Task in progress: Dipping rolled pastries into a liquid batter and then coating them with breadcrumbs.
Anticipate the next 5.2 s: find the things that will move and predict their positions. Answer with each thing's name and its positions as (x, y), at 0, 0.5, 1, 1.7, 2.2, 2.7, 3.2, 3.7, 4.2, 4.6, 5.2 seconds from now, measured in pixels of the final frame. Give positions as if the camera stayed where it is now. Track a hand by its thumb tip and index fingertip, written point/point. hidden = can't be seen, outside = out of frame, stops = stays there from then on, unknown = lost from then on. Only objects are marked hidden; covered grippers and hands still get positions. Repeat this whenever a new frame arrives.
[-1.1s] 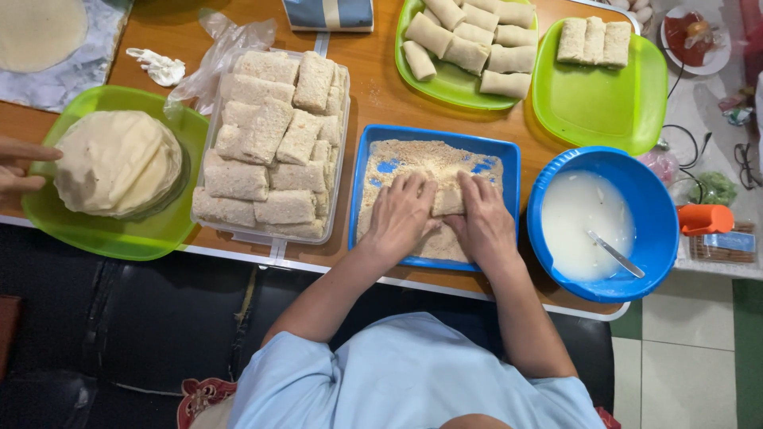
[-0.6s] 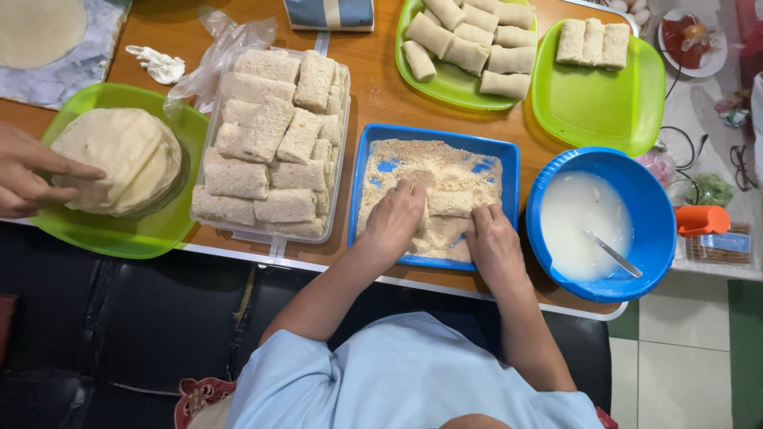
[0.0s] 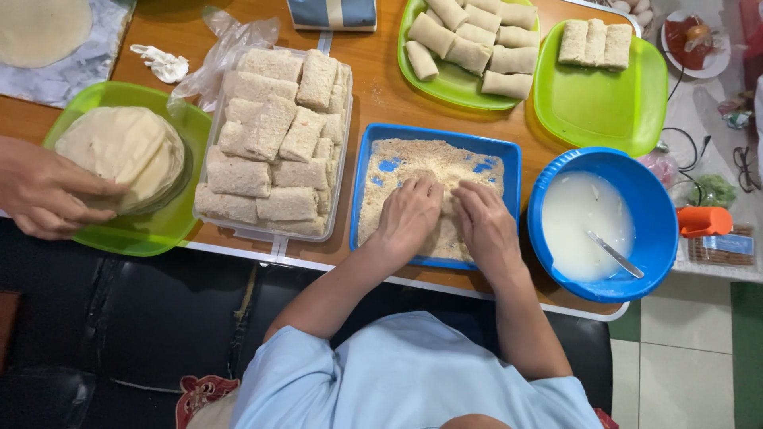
left hand: (423, 209)/(430, 193) (426, 212)/(437, 195) (426, 207)/(434, 194) (432, 231)/(434, 200) (410, 217)/(417, 196) (429, 212)/(435, 198) (434, 206)/(438, 195) (428, 209)/(434, 197) (435, 220)/(437, 197) (431, 206)/(436, 198) (434, 208)/(438, 201)
right hand: (456, 204)/(456, 190) (448, 232)/(452, 195) (447, 225)/(449, 196) (447, 248)/(469, 195) (478, 229)/(479, 216) (452, 220)/(457, 197) (451, 216)/(454, 185) (447, 226)/(458, 196) (447, 226)/(450, 197) (447, 228)/(450, 199) (454, 235)/(463, 204)

